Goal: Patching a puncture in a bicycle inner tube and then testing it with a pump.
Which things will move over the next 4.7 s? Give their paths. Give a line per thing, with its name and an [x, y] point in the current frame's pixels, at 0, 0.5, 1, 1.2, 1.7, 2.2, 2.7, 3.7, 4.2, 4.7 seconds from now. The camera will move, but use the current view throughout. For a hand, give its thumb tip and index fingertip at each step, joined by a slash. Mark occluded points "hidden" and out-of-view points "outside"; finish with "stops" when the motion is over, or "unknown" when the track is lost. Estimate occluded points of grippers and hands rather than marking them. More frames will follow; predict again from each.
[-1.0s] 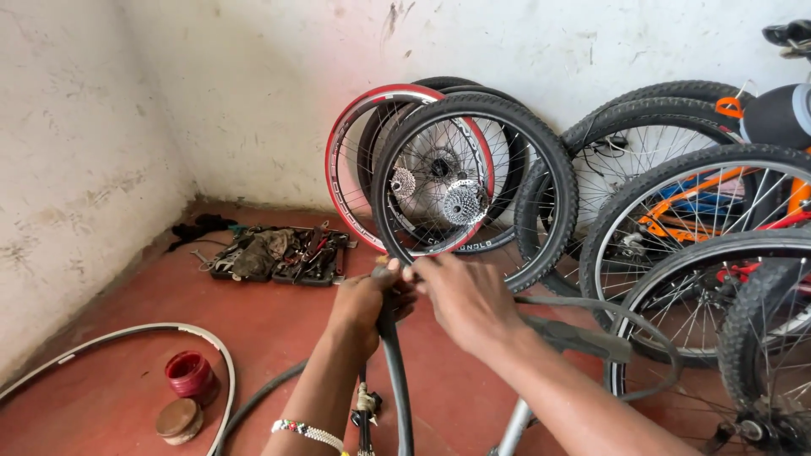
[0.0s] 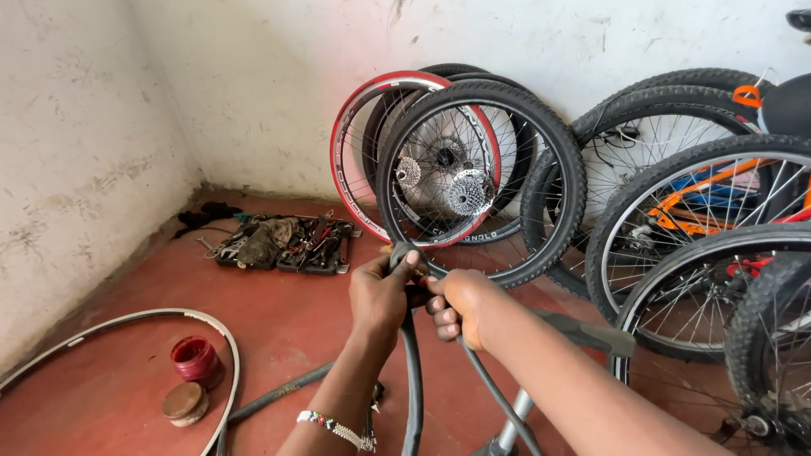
grey rubber inner tube: [411, 345] [417, 349] [418, 357] [419, 358] [424, 364] [427, 358] [429, 355] [438, 342] [451, 332] [432, 351]
silver floor pump with hose: [525, 400] [522, 412] [518, 412] [518, 415] [519, 412] [518, 409] [523, 397] [543, 371] [534, 369] [535, 368]
left hand: [411, 250]/[418, 265] [429, 263]/[423, 275] [399, 253]/[413, 292] [394, 254]/[412, 295] [388, 264]/[424, 292] [385, 256]/[413, 285] [394, 248]/[425, 274] [411, 254]/[442, 276] [417, 241]/[467, 277] [407, 259]/[439, 290]
right hand: [433, 276]/[431, 286] [440, 279]/[432, 287] [426, 287]/[432, 304] [420, 297]/[415, 313] [415, 296]/[417, 321] [417, 287]/[424, 322] [421, 291]/[428, 312] [566, 222]/[606, 237] [542, 325]/[547, 307] [546, 234]/[585, 239]

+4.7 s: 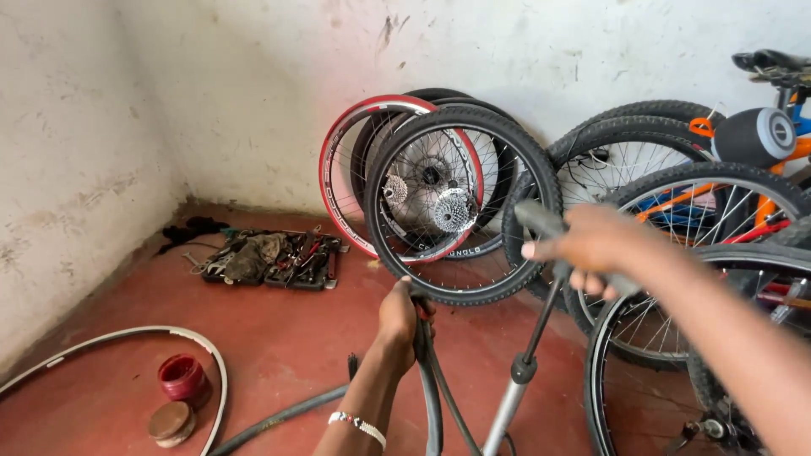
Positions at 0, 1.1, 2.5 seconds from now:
right hand: [529, 251]/[565, 255] [535, 230]/[562, 243] [517, 323]/[531, 328]

